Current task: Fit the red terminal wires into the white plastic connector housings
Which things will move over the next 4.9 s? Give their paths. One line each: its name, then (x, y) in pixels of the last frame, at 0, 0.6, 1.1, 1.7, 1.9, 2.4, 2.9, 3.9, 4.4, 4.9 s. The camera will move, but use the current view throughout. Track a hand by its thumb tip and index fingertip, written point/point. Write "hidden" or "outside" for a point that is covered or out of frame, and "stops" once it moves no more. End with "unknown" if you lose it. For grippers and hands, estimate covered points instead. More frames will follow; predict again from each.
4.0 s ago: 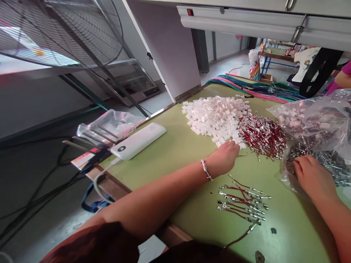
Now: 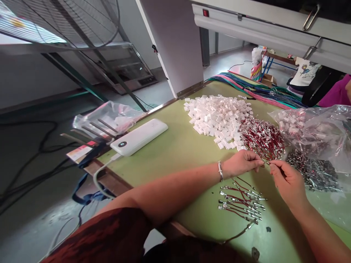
red terminal wire: (262, 162) (255, 170) (239, 186) (239, 186) (239, 186) hidden hidden hidden hidden hidden
red terminal wire: hidden hidden hidden (249, 156) (253, 156) (260, 168) (258, 172) (235, 186) hidden hidden
left hand: (197, 164)/(195, 170) (194, 169)/(191, 170) (183, 163)/(186, 161) (198, 153)/(197, 154) (192, 152)/(192, 158) (197, 167)/(193, 173) (195, 166)/(191, 172) (191, 152)/(188, 161) (196, 162)/(199, 163) (193, 160)/(190, 165)
right hand: (204, 167)/(200, 168) (199, 169)/(199, 177) (212, 168)/(214, 180) (222, 167)/(224, 168) (224, 165)/(225, 168) (202, 169)/(200, 168) (201, 171)/(197, 172) (197, 180)/(195, 186) (201, 166)/(200, 171) (224, 169)/(227, 175)

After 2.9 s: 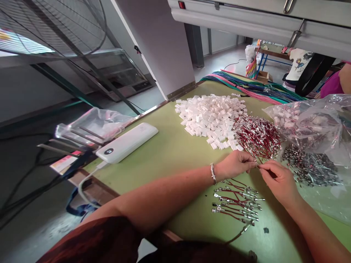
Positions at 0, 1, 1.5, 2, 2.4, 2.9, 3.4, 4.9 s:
red terminal wire: (256, 166) (234, 182) hidden hidden hidden hidden hidden hidden
red terminal wire: hidden hidden (260, 159) (255, 159) (253, 159) (256, 163) (256, 173) (238, 184)
left hand: (191, 164)/(187, 171) (185, 150)/(184, 159) (191, 160)/(194, 161) (188, 158)/(185, 164) (190, 161)/(185, 167) (190, 164)/(187, 169) (190, 171)/(189, 175) (185, 138)/(183, 143)
right hand: (197, 169)/(193, 170) (194, 178)/(192, 185) (198, 164)/(198, 169) (222, 166)/(226, 171) (220, 163)/(219, 165) (198, 167)/(195, 168) (196, 174)/(201, 185) (227, 171)/(230, 177)

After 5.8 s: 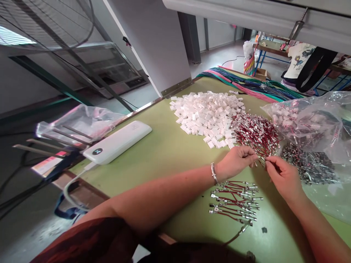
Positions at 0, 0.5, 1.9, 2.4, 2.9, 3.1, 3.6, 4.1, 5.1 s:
bunch of red terminal wires: (234, 201) (234, 201) (234, 201) (234, 201) (234, 201) (234, 201) (238, 202) (246, 200) (246, 200)
red terminal wire: (259, 158) (255, 168) (239, 175) hidden hidden hidden hidden hidden hidden
red terminal wire: hidden hidden (243, 138) (252, 158) (248, 170) (245, 159) (235, 161) hidden hidden
left hand: (192, 159)/(190, 164) (190, 167)/(189, 171) (181, 140)/(184, 144) (189, 164)/(196, 158) (181, 174)/(204, 169) (188, 166)/(198, 147) (171, 254)/(181, 189) (179, 170)/(182, 165) (175, 149)/(176, 151)
right hand: (201, 164)/(197, 165) (196, 172)/(194, 178) unknown

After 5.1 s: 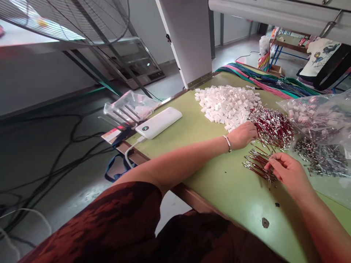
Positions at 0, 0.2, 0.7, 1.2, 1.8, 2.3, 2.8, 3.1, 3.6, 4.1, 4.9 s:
white connector housing: hidden (254, 140) (255, 134) (262, 154) (269, 159) (268, 158) (261, 160) (258, 156) (257, 155) (233, 180) (237, 189)
red terminal wire: (273, 155) (273, 157) (277, 157) (269, 161) (277, 164) (274, 164) (266, 164) (263, 160) (260, 158) (241, 186) (252, 199)
left hand: (191, 138)/(191, 141) (191, 134)/(192, 136) (192, 136)/(193, 137) (198, 154)/(200, 152) (196, 160)/(200, 159) (195, 162)/(199, 161) (199, 164)/(201, 163) (198, 159)/(199, 158) (199, 158)/(199, 158) (164, 99)/(162, 95) (175, 126)/(173, 124)
right hand: (204, 160)/(204, 166) (206, 159)/(206, 164) (210, 158)/(209, 164) (203, 162)/(205, 172) (200, 167)/(202, 175) (198, 169)/(202, 176) (197, 164)/(201, 174) (199, 163)/(201, 172) (200, 164)/(199, 171) (187, 184)/(189, 193) (193, 169)/(192, 173)

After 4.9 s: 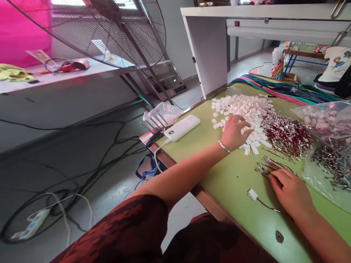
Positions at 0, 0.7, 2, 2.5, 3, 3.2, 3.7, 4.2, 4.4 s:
white connector housing: hidden hidden (275, 171) (271, 175) (275, 178) (268, 181) (248, 213) stops
white connector housing: hidden hidden hidden hidden hidden hidden (245, 152) (271, 160) (268, 165)
red terminal wire: hidden (288, 172) (284, 178) (280, 182) (280, 182) (273, 184) (266, 225) stops
red terminal wire: hidden hidden hidden hidden hidden hidden hidden (290, 180) (282, 178)
left hand: (187, 132)/(184, 130) (190, 156)/(192, 157) (204, 169)/(208, 163) (202, 175)/(208, 171) (209, 178)/(208, 174) (200, 175)/(204, 169) (183, 156)/(187, 153) (198, 160)/(202, 157) (202, 160)/(203, 160)
right hand: (205, 176)/(204, 181) (216, 171)/(216, 177) (212, 176)/(212, 184) (212, 180)/(214, 187) (206, 177)/(210, 188) (202, 183)/(209, 195) (205, 178)/(206, 183) (213, 173)/(213, 181) (212, 174)/(212, 182)

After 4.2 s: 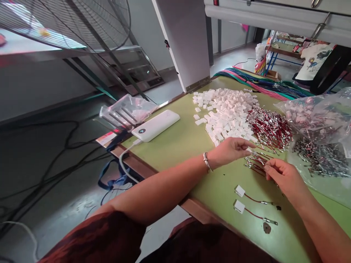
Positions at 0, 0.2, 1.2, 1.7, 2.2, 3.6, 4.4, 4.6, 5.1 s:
white connector housing: (250, 150) (246, 155) (251, 163) (252, 166) (246, 164) (234, 179) stops
white connector housing: hidden hidden hidden hidden hidden (237, 146) (243, 160) (245, 162) (241, 173)
red terminal wire: (264, 166) (257, 164) (255, 168) (258, 170) (248, 167) (244, 188) stops
red terminal wire: hidden hidden hidden hidden hidden (245, 162) (250, 163) (251, 166) (246, 175)
left hand: (185, 155)/(189, 152) (189, 155)/(190, 154) (192, 164)/(192, 161) (192, 169)/(191, 165) (194, 169)/(190, 167) (182, 147)/(187, 149) (188, 158)/(188, 161) (189, 164)/(188, 164) (185, 166)/(183, 163)
right hand: (199, 167)/(200, 174) (199, 167)/(199, 175) (197, 173)/(201, 182) (199, 170)/(202, 179) (194, 174)/(196, 183) (197, 174)/(191, 177) (198, 167)/(195, 171) (197, 168)/(196, 173) (189, 179)/(189, 189)

